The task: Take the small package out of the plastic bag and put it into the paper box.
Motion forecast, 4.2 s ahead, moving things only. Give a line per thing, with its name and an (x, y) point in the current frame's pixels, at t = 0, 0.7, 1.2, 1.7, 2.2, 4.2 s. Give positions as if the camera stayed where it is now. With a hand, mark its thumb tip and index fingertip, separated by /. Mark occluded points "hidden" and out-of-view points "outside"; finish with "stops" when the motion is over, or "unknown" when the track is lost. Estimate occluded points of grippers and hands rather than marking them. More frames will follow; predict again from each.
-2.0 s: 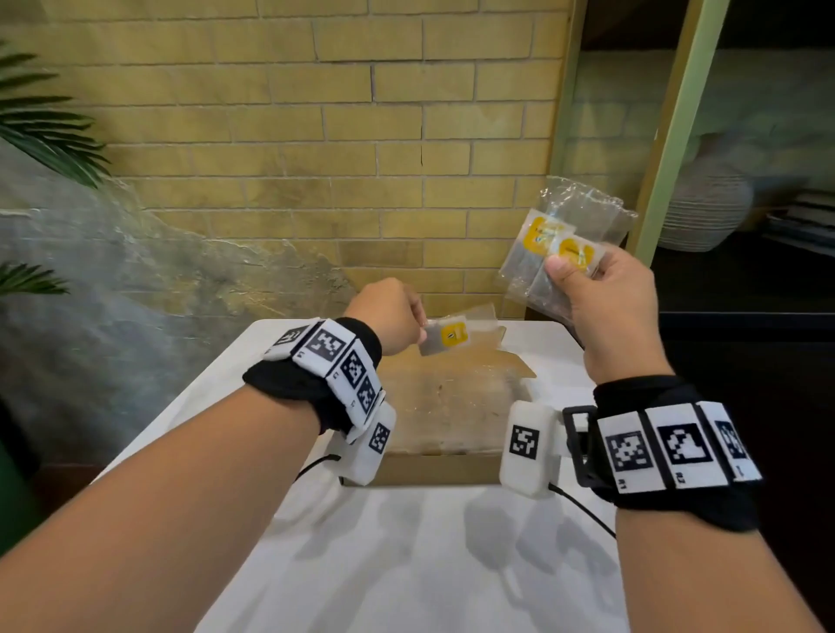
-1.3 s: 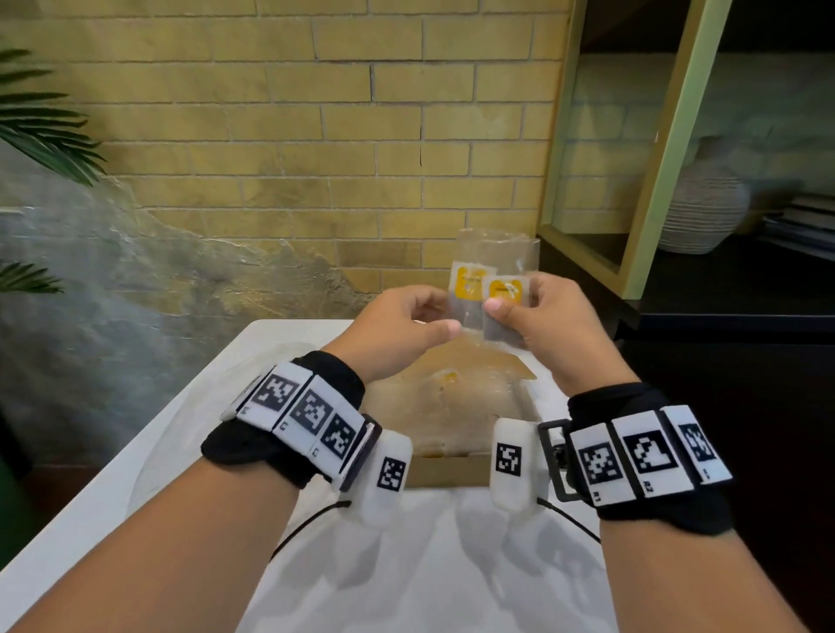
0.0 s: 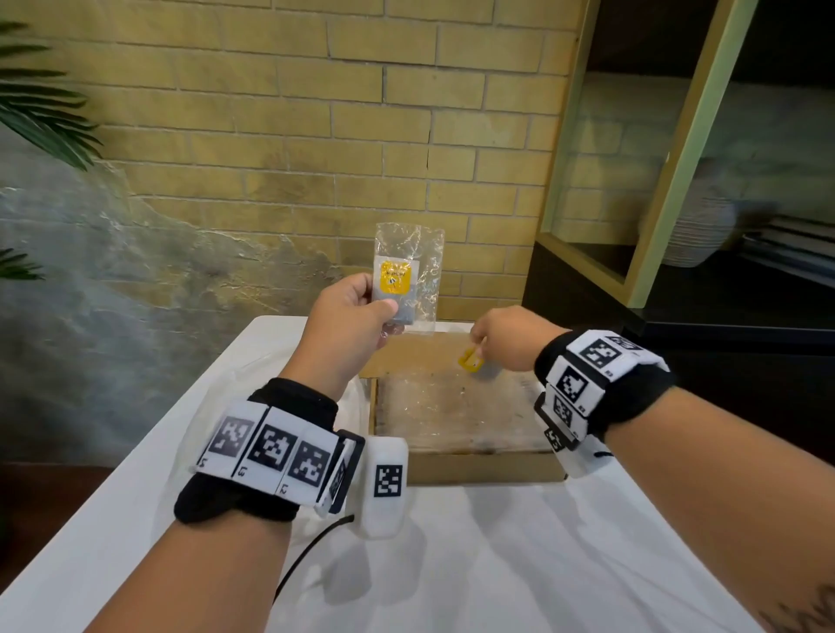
small clear packet with yellow label: (474, 360) (478, 335) hidden hidden hidden hidden
small clear packet with yellow label: (402, 275) (409, 278) (411, 281) (415, 282) (417, 287) hidden
left hand: (391, 297)/(408, 290) (397, 302)/(411, 296) (398, 303)/(412, 298) (404, 306)/(418, 302) (408, 308)/(421, 300) (321, 410)/(319, 407)
right hand: (487, 342)/(481, 346) (498, 314)/(480, 322) (449, 381)/(465, 338) (423, 417)/(438, 377) (437, 467)/(445, 387) (413, 395)/(434, 358)

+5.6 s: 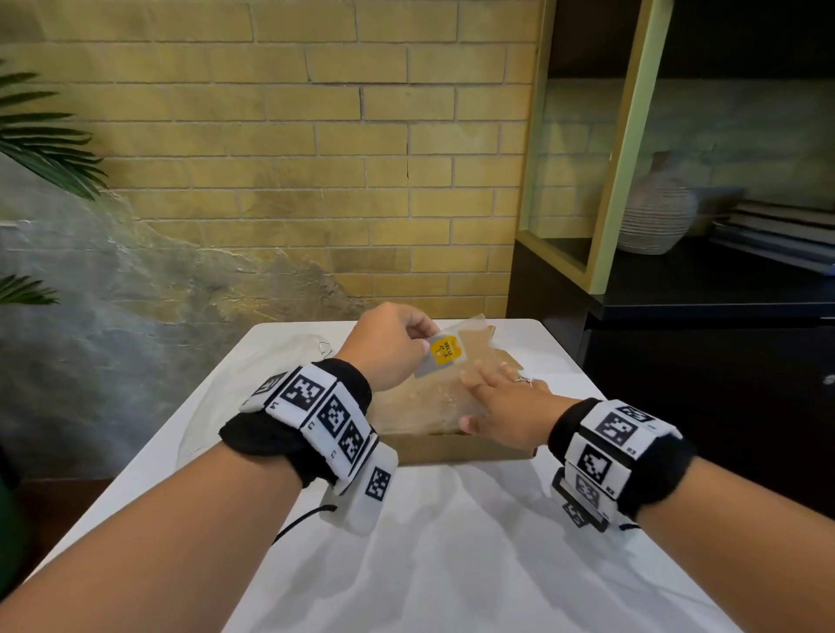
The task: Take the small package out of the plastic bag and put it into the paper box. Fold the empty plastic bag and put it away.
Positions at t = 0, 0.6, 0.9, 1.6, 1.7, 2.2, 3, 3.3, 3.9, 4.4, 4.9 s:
small clear packet with yellow label: (449, 348) (450, 381) (458, 389) (449, 425) (451, 425) (451, 427) hidden hidden hidden hidden hidden
translucent plastic bag: (248, 378) (248, 378) (248, 378) (248, 378) (248, 378) (248, 378) (248, 378) (248, 378) (248, 378) (248, 378) (239, 339)
brown cardboard box: (446, 407) (446, 407) (446, 407) (446, 407) (446, 407) (446, 407) (446, 407) (446, 407) (446, 407) (446, 407) (434, 388)
left hand: (423, 337)/(441, 340) (427, 367)/(438, 369) (434, 371)/(447, 375) (423, 406)/(440, 415) (420, 405)/(441, 415) (418, 403)/(431, 392) (441, 401)/(416, 365) (442, 415)/(414, 369) (439, 437)/(411, 358) (418, 395)/(374, 348) (362, 358)/(335, 339)
right hand: (459, 419)/(458, 374) (477, 420)/(489, 374) (478, 415)/(487, 374) (486, 412)/(475, 423) (488, 415)/(476, 428) (491, 411)/(482, 414) (421, 433)/(439, 363) (430, 444)/(441, 369) (433, 453)/(438, 359) (443, 454)/(432, 361) (459, 440)/(432, 355)

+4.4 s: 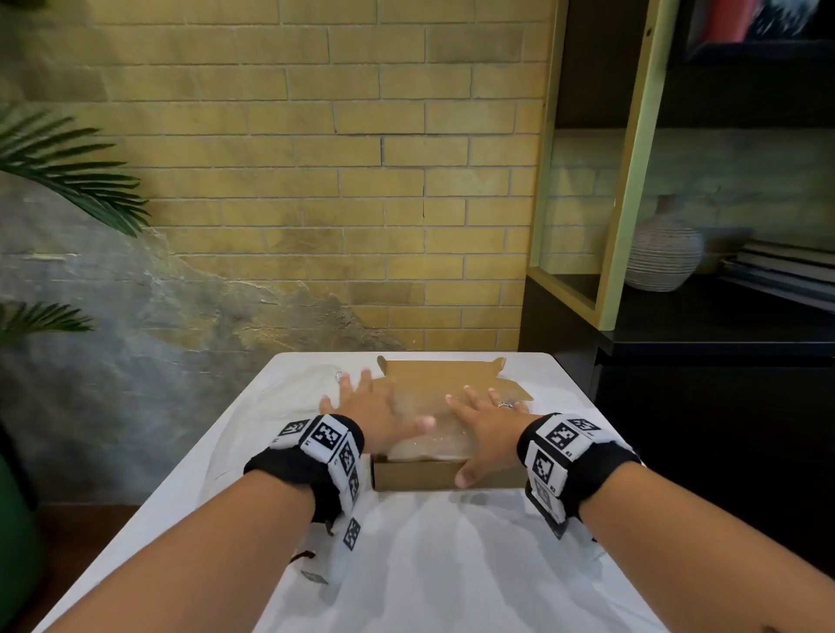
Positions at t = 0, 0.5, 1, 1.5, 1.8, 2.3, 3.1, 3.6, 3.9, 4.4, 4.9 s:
translucent plastic bag: (274, 415) (292, 371) (351, 328) (422, 353) (419, 416) (430, 372) (490, 351) (494, 299) (496, 291) (484, 284) (477, 301)
brown cardboard box: (451, 432) (447, 420) (499, 410) (509, 413) stops
left hand: (434, 426)/(392, 379) (381, 389)/(355, 370) (413, 381)/(397, 343) (423, 426)/(457, 387) (442, 490)/(468, 469) (366, 369)/(349, 355) (367, 324)/(362, 321) (356, 302)/(369, 292) (331, 316)/(357, 304) (354, 299)/(350, 294) (347, 327)/(346, 285)
right hand: (457, 485)/(447, 393) (473, 472)/(447, 387) (526, 459)/(496, 380) (492, 290)/(488, 303) (486, 405)/(494, 408) (506, 353)/(505, 344) (629, 334)/(614, 312) (659, 312)/(634, 303) (657, 320)/(650, 314) (633, 295)/(644, 293) (609, 322)/(601, 306)

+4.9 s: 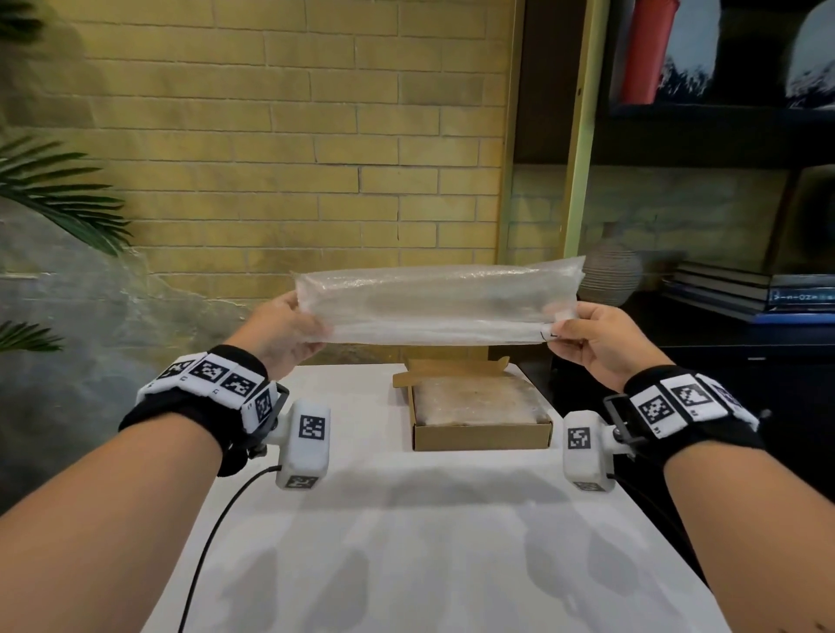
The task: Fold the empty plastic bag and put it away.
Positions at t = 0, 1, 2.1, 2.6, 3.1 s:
translucent plastic bag: (440, 304) (445, 324) (440, 332) (439, 301) (439, 301)
left hand: (331, 332)/(329, 296) (311, 325)/(304, 321) (358, 321)/(335, 345) (321, 302)/(325, 293) (334, 298)/(343, 293)
right hand: (551, 325)/(544, 311) (562, 321)/(578, 320) (532, 334)/(526, 334) (552, 302)/(543, 298) (549, 301)/(540, 291)

